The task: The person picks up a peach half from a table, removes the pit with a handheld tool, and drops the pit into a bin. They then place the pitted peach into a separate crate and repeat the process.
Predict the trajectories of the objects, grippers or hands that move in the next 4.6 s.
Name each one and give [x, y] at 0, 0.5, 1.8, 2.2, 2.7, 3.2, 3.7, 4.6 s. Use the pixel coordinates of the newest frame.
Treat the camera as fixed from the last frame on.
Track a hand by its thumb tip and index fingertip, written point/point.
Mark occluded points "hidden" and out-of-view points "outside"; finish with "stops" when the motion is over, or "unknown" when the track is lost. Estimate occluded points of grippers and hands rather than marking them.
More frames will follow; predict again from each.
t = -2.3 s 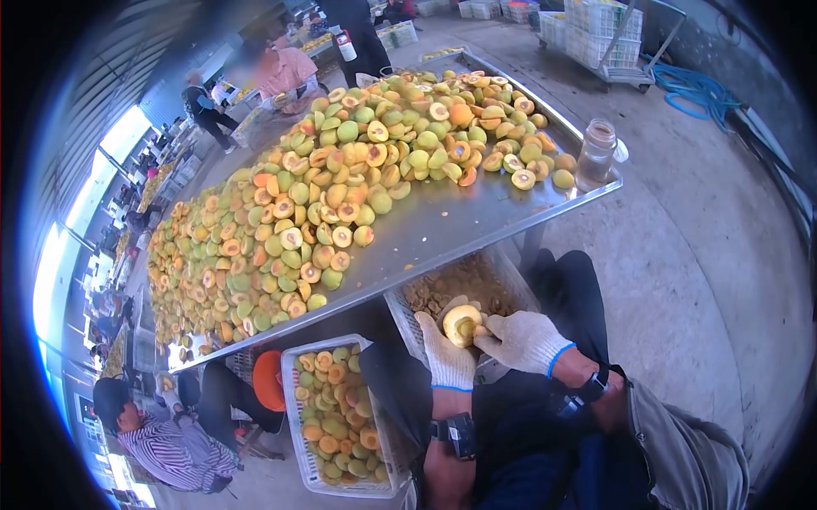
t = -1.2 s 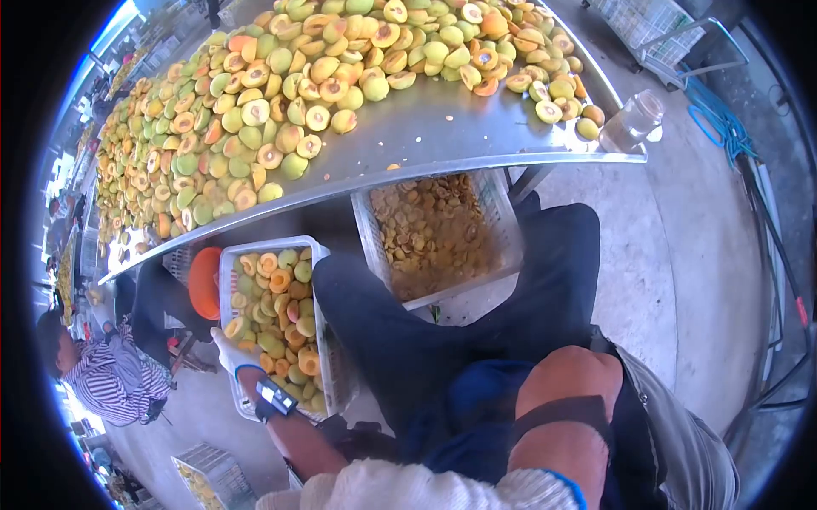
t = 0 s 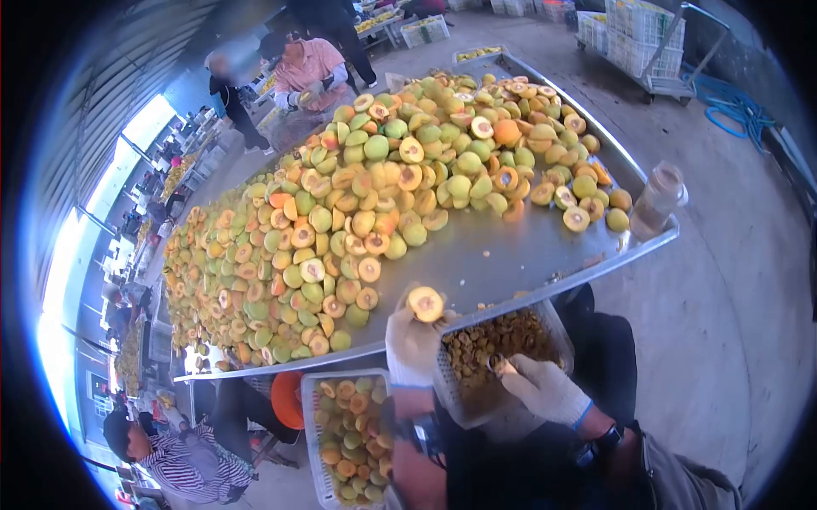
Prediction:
metal pitting tool: [500, 366] [493, 382] [501, 400] [500, 405] [506, 418] [508, 410] [507, 396] [522, 371]
yellow-green peach half: [425, 303] [470, 369] [487, 387] [488, 391] [496, 410] [500, 396] [494, 384] [468, 380]
left hand: [408, 309]/[417, 286] [444, 364]/[460, 344] [453, 362]/[495, 370] [456, 366]/[501, 376] [459, 389]/[504, 403] [468, 372]/[509, 383] [468, 364]/[494, 367] [440, 369]/[460, 361]
right hand: [506, 380]/[510, 379] [496, 395]/[499, 394] [501, 409]/[499, 415] [499, 416]/[499, 419] [502, 424]/[508, 447] [515, 414]/[526, 435] [508, 406]/[508, 395] [522, 383]/[527, 384]

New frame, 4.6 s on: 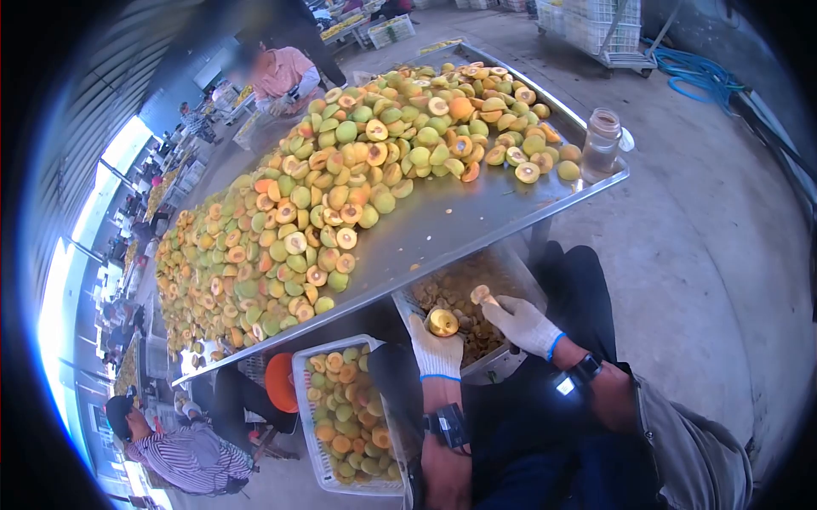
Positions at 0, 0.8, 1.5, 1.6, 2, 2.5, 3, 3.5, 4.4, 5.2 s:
metal pitting tool: [486, 300] [486, 310] [485, 324] [484, 324] [491, 314] [504, 289] [489, 298] [484, 286] [483, 293] [483, 305]
yellow-green peach half: [337, 280] [337, 280] [337, 280] [337, 280] [337, 280] [337, 280] [365, 274] [408, 264] [469, 285] [471, 298]
left hand: [414, 312]/[432, 304] [353, 365]/[338, 353] [471, 318]/[470, 309] [474, 317]/[476, 309] [481, 299]/[482, 295] [404, 277]/[395, 272] [346, 277]/[323, 270] [422, 261]/[415, 248] [433, 275]/[464, 266] [446, 281]/[469, 274]
right hand: [487, 308]/[495, 314] [486, 321]/[497, 321] [488, 334]/[498, 325] [488, 333]/[499, 325] [494, 323]/[503, 315] [502, 300]/[511, 302] [488, 307]/[496, 306] [488, 297]/[487, 302] [485, 302]/[491, 293] [484, 315]/[486, 314]

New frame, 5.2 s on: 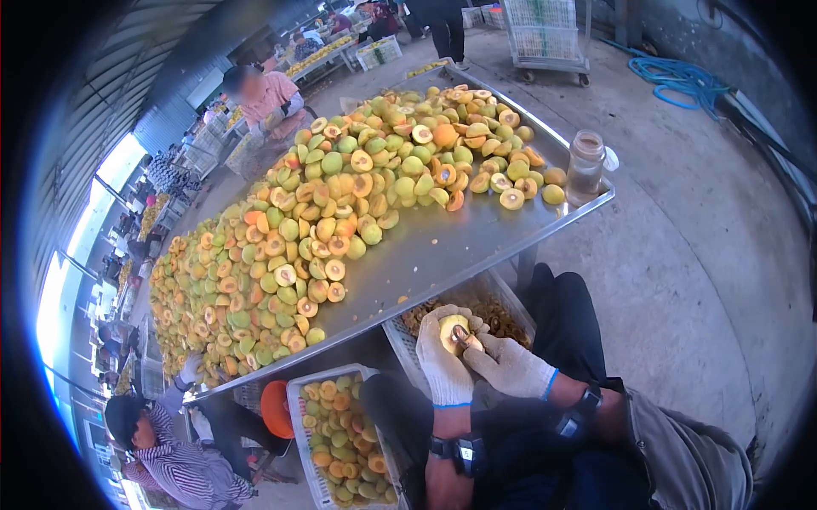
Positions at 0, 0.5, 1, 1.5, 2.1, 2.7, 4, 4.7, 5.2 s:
metal pitting tool: [467, 339] [474, 330] [466, 343] [445, 352] [445, 358] [451, 361] [470, 362] stops
yellow-green peach half: [454, 333] [457, 325] [442, 340] [434, 349] [434, 352] [436, 351] [455, 349] [461, 350] [465, 350]
left hand: [430, 318]/[452, 310] [433, 326]/[444, 304] [410, 339]/[433, 317] [396, 347]/[429, 329] [396, 347]/[430, 333] [404, 339]/[434, 331] [421, 329]/[461, 334] [431, 326]/[471, 335] [434, 323]/[472, 332]
right hand: [468, 350]/[471, 347] [477, 340]/[477, 342] [467, 357]/[477, 345] [448, 363]/[458, 353] [446, 369]/[458, 358] [448, 373]/[457, 354] [469, 373]/[475, 365] [472, 366]/[484, 385] [473, 369]/[484, 375]

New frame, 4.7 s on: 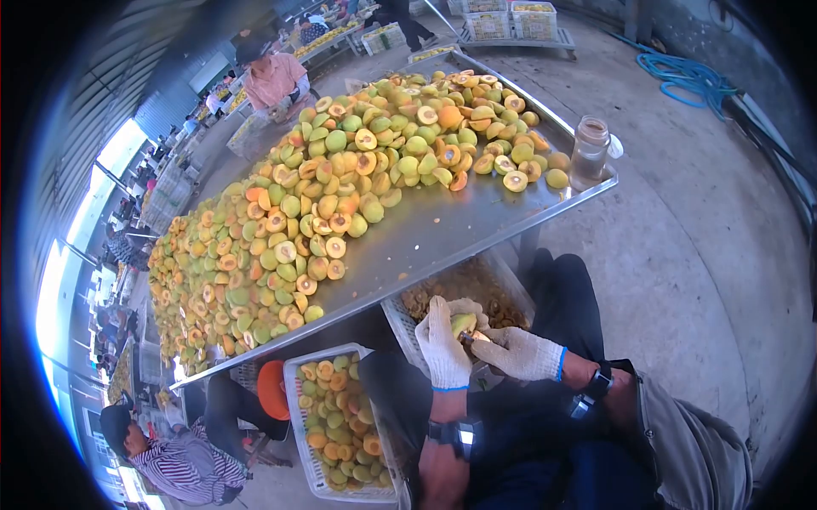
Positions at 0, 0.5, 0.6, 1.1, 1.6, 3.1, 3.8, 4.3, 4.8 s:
yellow-green peach half: [462, 325] [466, 325] [467, 324] [473, 319] [479, 319] [481, 327] [480, 335] [476, 331] [485, 332]
left hand: [433, 299]/[472, 310] [435, 296]/[473, 308] [441, 292]/[476, 308] [444, 302]/[475, 301] [448, 295]/[479, 302] [456, 306]/[485, 315] [457, 309]/[490, 318] [451, 310]/[481, 316] [458, 309]/[489, 314]
right hand: [472, 342]/[483, 364] [474, 345]/[484, 353] [475, 345]/[485, 356] [482, 335]/[496, 367] [483, 336]/[496, 363] [483, 345]/[504, 375] [490, 344]/[511, 370] [485, 343]/[498, 374] [489, 349]/[500, 378]

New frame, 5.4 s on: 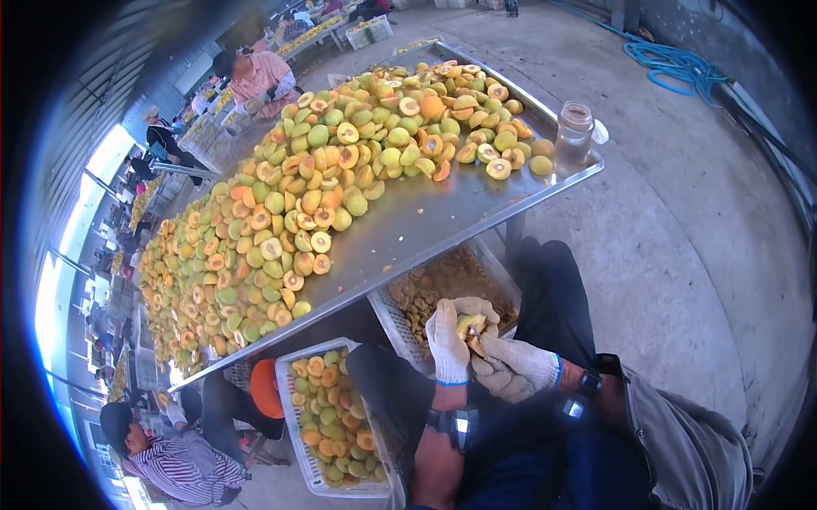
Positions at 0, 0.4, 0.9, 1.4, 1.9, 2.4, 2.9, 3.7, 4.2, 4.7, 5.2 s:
metal pitting tool: [474, 342] [468, 337] [461, 335] [464, 323] [461, 325] [432, 314] [417, 337] [450, 333] [460, 321] [474, 323] [462, 301]
yellow-green peach half: [470, 326] [465, 324] [437, 312] [396, 331] hidden hidden hidden hidden hidden hidden hidden
peach pit with yellow flesh: hidden hidden [457, 330] [458, 316] [453, 319] [430, 305] [412, 329] [443, 325] [453, 312] [479, 316] hidden
left hand: [441, 301]/[478, 307] [437, 300]/[470, 309] [411, 291]/[439, 295] [368, 322]/[389, 308] [326, 427]/[313, 424] [335, 442]/[316, 441] [336, 404]/[326, 399] [432, 339]/[423, 325] [448, 328]/[440, 318] [466, 338]/[473, 328] [435, 323]/[421, 311]
right hand: [479, 337]/[494, 369] [472, 337]/[485, 369] [467, 342]/[475, 372] [462, 336]/[464, 333] [462, 336]/[471, 338] [432, 323]/[433, 334] [418, 347]/[420, 351] [445, 342]/[445, 345] [459, 325]/[467, 342] [467, 333]/[458, 331] [470, 297]/[456, 327]

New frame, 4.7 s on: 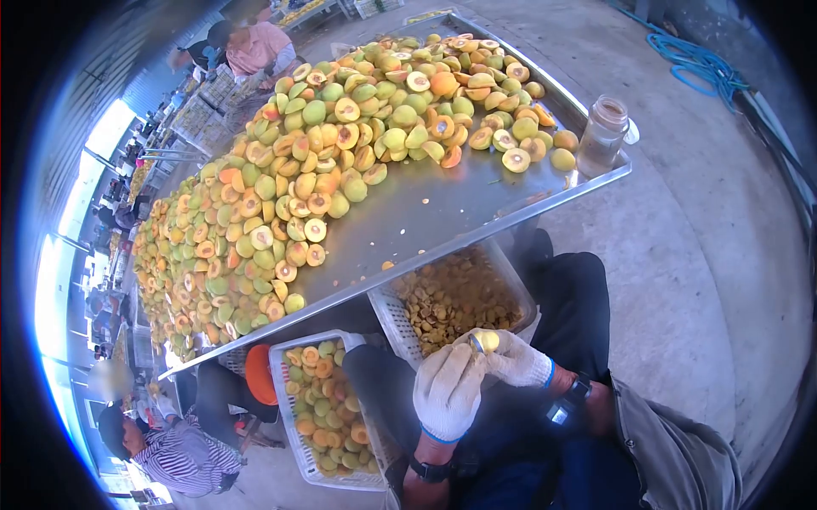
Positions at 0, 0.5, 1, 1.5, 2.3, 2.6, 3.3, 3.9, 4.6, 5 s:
metal pitting tool: [480, 344] [468, 316] [477, 303] [459, 312] [445, 302] [454, 302] [451, 319] [442, 335] [436, 341] [438, 344]
yellow-green peach half: [354, 190] [354, 190] [354, 190] [369, 221] [408, 298] [422, 312] [437, 325] [430, 326] stops
left hand: [470, 365]/[479, 359] [437, 346]/[422, 330] [357, 216]/[348, 214] [367, 182]/[351, 181] [382, 283]/[403, 263] [407, 304]/[420, 284] [401, 324]/[428, 305] [396, 320]/[419, 306] [397, 323]/[418, 311] [400, 323]/[421, 314]
right hand: [471, 356]/[461, 351] [477, 312]/[459, 343] [481, 305]/[472, 330] [457, 322]/[454, 333] [454, 317]/[458, 323] [443, 318]/[450, 304] [442, 337]/[451, 322] [439, 350]/[449, 338] [434, 355]/[446, 336] [433, 359]/[446, 334]

